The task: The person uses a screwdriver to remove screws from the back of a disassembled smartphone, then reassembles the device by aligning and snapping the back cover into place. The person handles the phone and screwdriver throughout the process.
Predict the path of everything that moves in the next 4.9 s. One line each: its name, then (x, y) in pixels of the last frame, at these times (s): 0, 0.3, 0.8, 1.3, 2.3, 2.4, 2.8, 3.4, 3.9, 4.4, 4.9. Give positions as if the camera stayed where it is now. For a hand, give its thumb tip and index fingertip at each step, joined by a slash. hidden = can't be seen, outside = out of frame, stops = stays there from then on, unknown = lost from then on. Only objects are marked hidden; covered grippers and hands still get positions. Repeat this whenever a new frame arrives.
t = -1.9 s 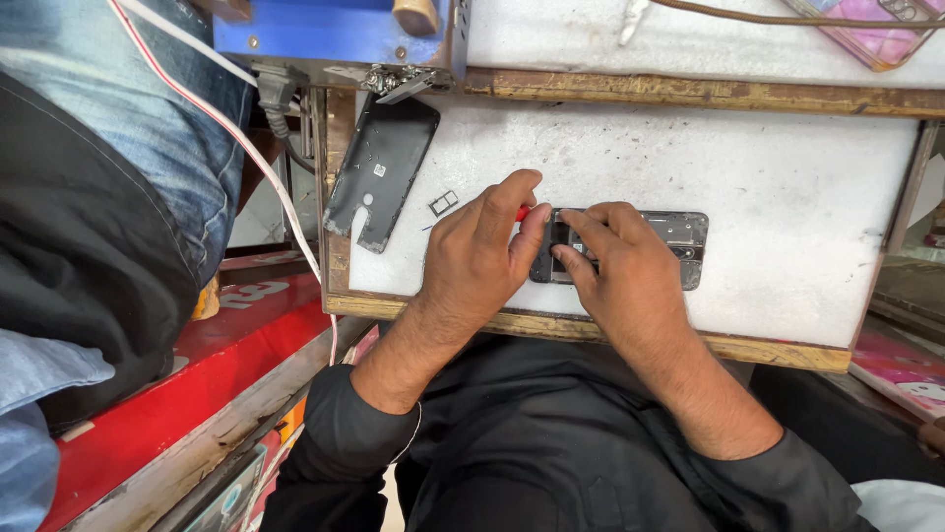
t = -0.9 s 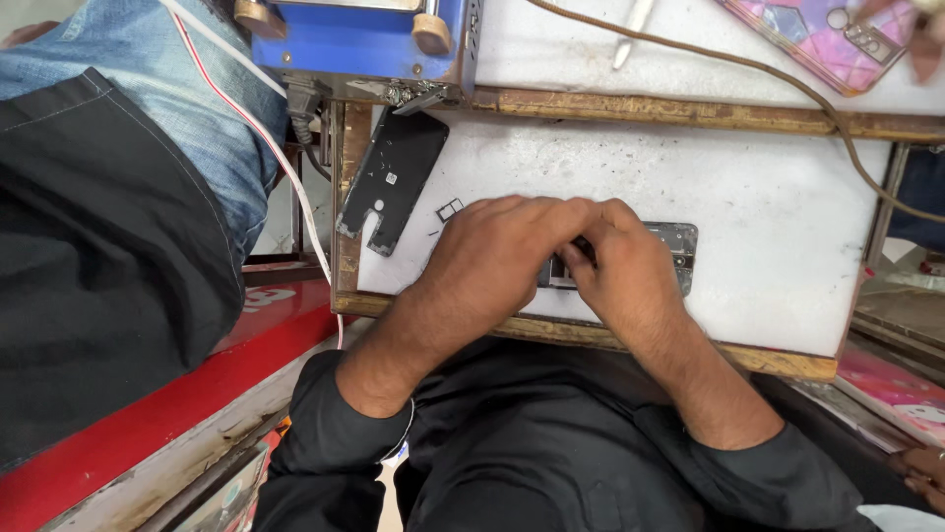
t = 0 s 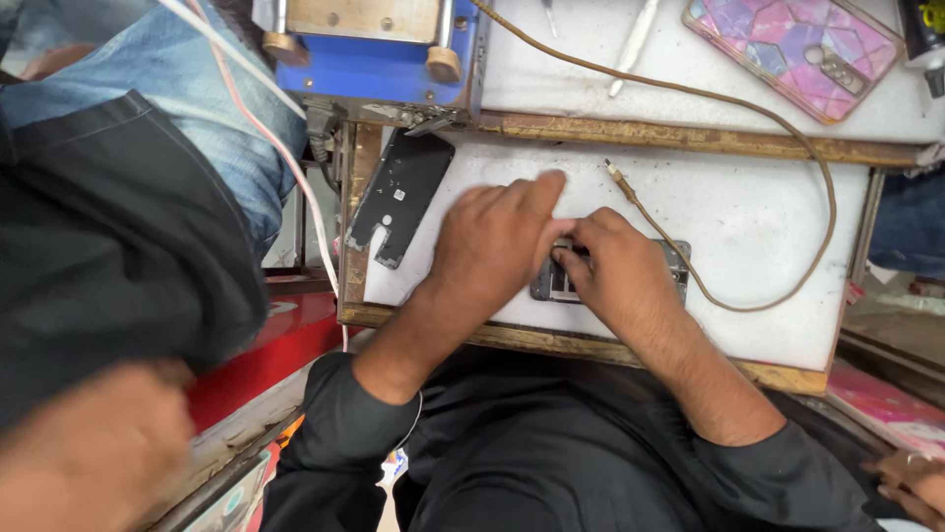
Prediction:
red-handled precision screwdriver: hidden hidden (506, 228) (420, 260) (509, 280) (511, 282) hidden hidden hidden hidden hidden
left hand: (562, 233)/(564, 200) (540, 252)/(577, 225) (530, 224)/(508, 195) (439, 250)/(404, 227) (522, 281)/(509, 251) (523, 285)/(514, 254) (515, 324)/(545, 294) (549, 301)/(548, 285) (531, 324)/(557, 307) (537, 312)/(562, 294) (531, 310)/(557, 293)
right hand: (563, 260)/(569, 241) (566, 255)/(569, 239) (556, 249)/(554, 235) (583, 257)/(573, 241) (574, 296)/(574, 272) (570, 313)/(567, 284) (571, 319)/(564, 287) (566, 318)/(563, 287) (564, 320)/(557, 283) (560, 320)/(561, 292) (561, 317)/(561, 290)

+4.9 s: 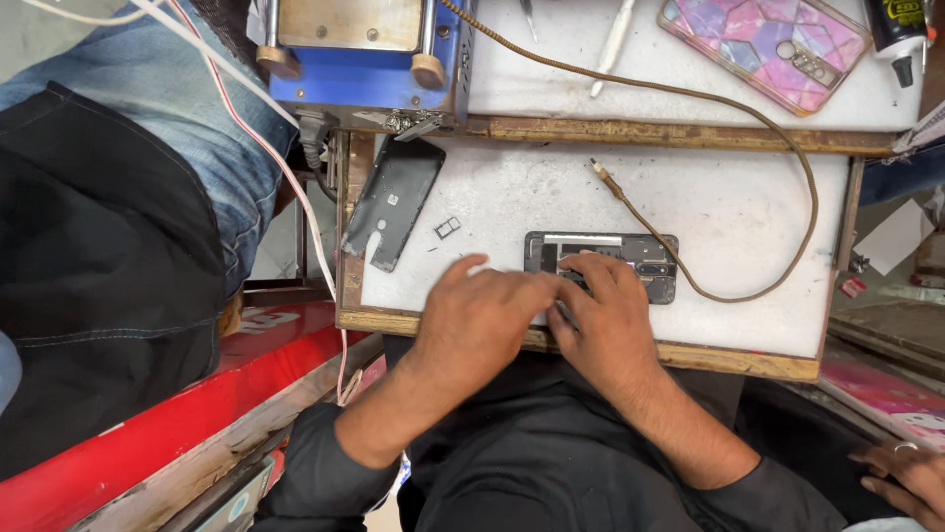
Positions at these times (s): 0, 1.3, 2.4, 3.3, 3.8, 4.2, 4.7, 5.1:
red-handled precision screwdriver: hidden (457, 285) (674, 244) (708, 231) (716, 226) (723, 223) (606, 254) (590, 242)
left hand: (526, 302)/(550, 284) (480, 282)/(458, 257) (685, 254)/(698, 205) (717, 239)/(733, 196) (740, 251)/(805, 226) (736, 232)/(750, 182) (610, 260)/(605, 211) (602, 242)/(596, 195)
right hand: (557, 311)/(556, 284) (552, 312)/(540, 293) (728, 277)/(728, 256) (703, 274)/(713, 253) (705, 273)/(718, 248) (706, 276)/(716, 244) (719, 282)/(709, 241) (718, 280)/(709, 243)

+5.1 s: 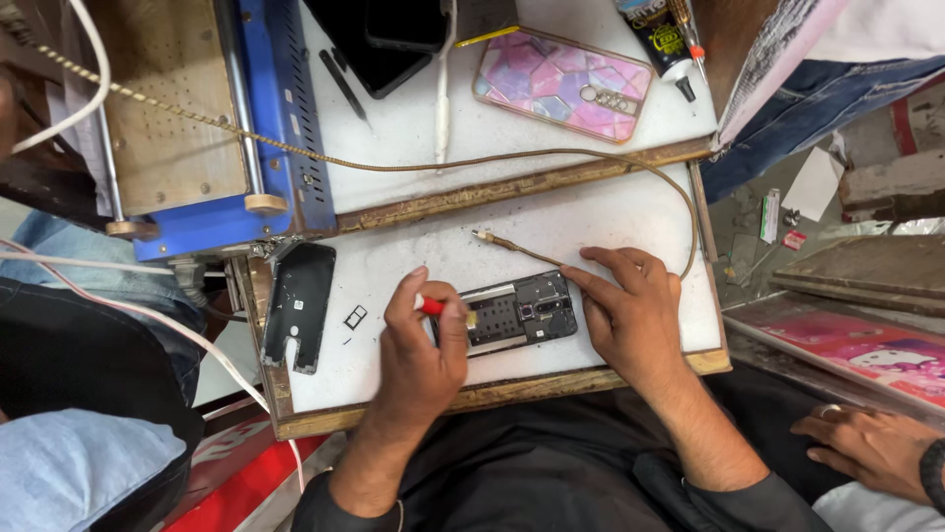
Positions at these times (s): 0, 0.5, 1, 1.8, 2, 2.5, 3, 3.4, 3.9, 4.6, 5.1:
red-handled precision screwdriver: (440, 309) (370, 314) (343, 327) (520, 305) (547, 322) hidden hidden hidden hidden (408, 351) (297, 420)
left hand: (458, 302)/(426, 269) (391, 330)/(381, 296) (369, 338)/(344, 307) (537, 314)/(527, 270) (556, 340)/(586, 318) (551, 336)/(589, 316) (550, 332)/(595, 315) (563, 313)/(566, 285) (539, 342)/(577, 308) (431, 346)/(375, 301) (318, 421)/(310, 383)
right hand: (590, 298)/(566, 268) (596, 300)/(571, 276) (580, 316)/(566, 303) (589, 319)/(561, 296) (586, 321)/(568, 301) (584, 323)/(567, 300) (580, 327)/(563, 294) (576, 328)/(566, 303) (573, 328)/(565, 302) (568, 325)/(559, 301) (562, 325)/(553, 314)

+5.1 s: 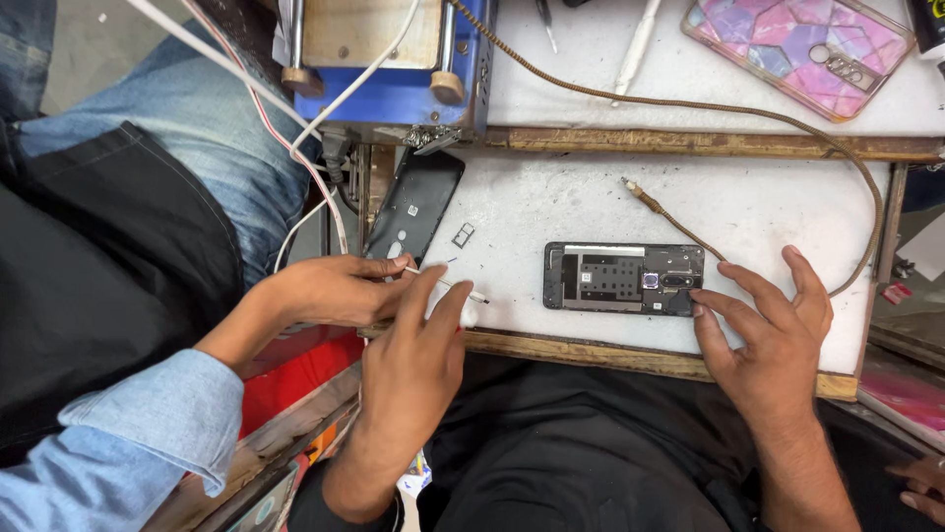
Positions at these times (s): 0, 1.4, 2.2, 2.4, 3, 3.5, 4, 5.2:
red-handled precision screwdriver: (455, 319) (710, 287) (659, 265) (520, 243) (473, 233) stops
dark smartphone without back cover: (623, 278) (623, 278) (623, 278) (623, 278) (624, 262) (628, 250) (556, 260) (526, 258)
left hand: (451, 329)/(461, 289) (721, 294)/(733, 253) (669, 269)/(654, 207) (532, 255)/(517, 186) (592, 312)/(613, 252) (593, 270)/(587, 251) (503, 254)/(527, 262) (501, 279)/(560, 247)
right hand: (701, 312)/(698, 297) (694, 324)/(709, 276) (699, 321)/(716, 276) (704, 320)/(720, 274) (701, 296)/(699, 258) (683, 267)/(693, 228) (652, 221)/(614, 197) (574, 264)/(580, 212)

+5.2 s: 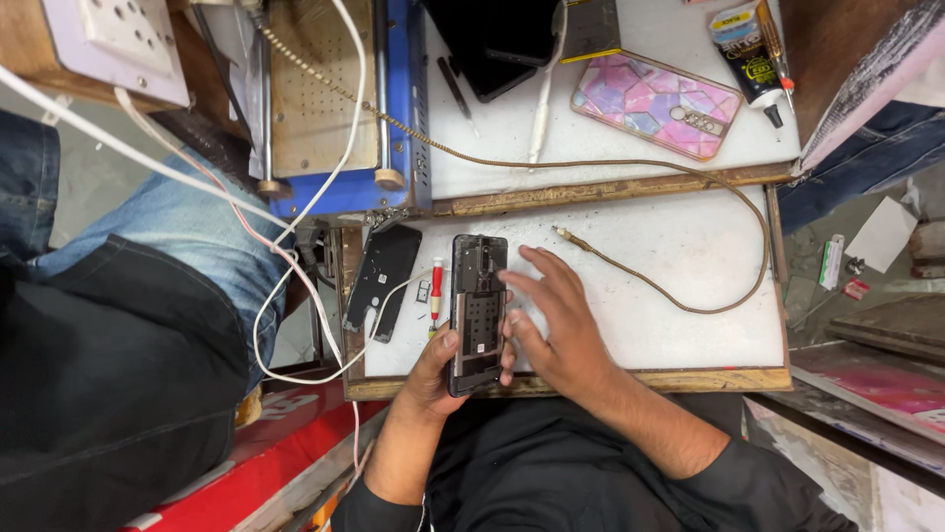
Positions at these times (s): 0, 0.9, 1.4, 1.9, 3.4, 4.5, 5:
dark smartphone without back cover: (478, 313) (467, 302) (492, 298) (504, 279) (504, 292) (520, 295) (524, 299)
left hand: (451, 336)/(504, 300) (430, 325)/(500, 284) (489, 327)/(508, 272) (527, 303)/(488, 257) (536, 320)/(479, 267) (538, 347)/(481, 271) (535, 356)/(481, 275)
right hand: (515, 313)/(510, 269) (540, 351)/(531, 321) (539, 365)/(530, 336) (545, 352)/(540, 324) (544, 329)/(536, 304) (557, 301)/(544, 275) (565, 289)/(548, 275)

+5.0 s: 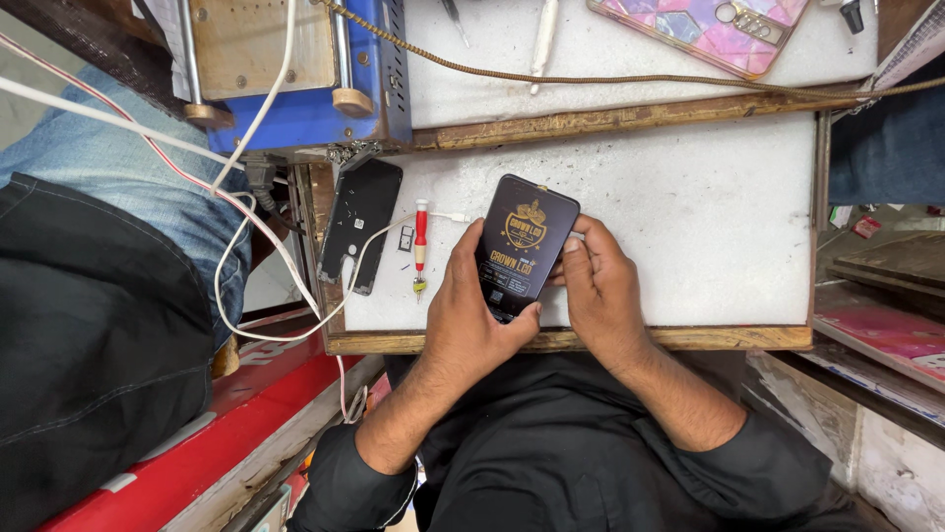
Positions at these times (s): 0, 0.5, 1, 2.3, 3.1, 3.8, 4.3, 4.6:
dark smartphone without back cover: (523, 248) (527, 254) (516, 275) (522, 290) (516, 300) (516, 297) (504, 292) (503, 292)
left hand: (533, 311)/(473, 221) (522, 319)/(481, 222) (495, 320)/(496, 232) (502, 297)/(537, 265) (505, 312)/(533, 281) (496, 304)/(510, 275) (493, 306)/(510, 273) (500, 297)/(520, 286)
right hand: (570, 239)/(551, 221) (593, 234)/(561, 228) (590, 266)/(567, 232) (597, 285)/(579, 271) (611, 331)/(574, 292) (619, 325)/(584, 290) (571, 300)/(529, 275) (538, 292)/(517, 273)

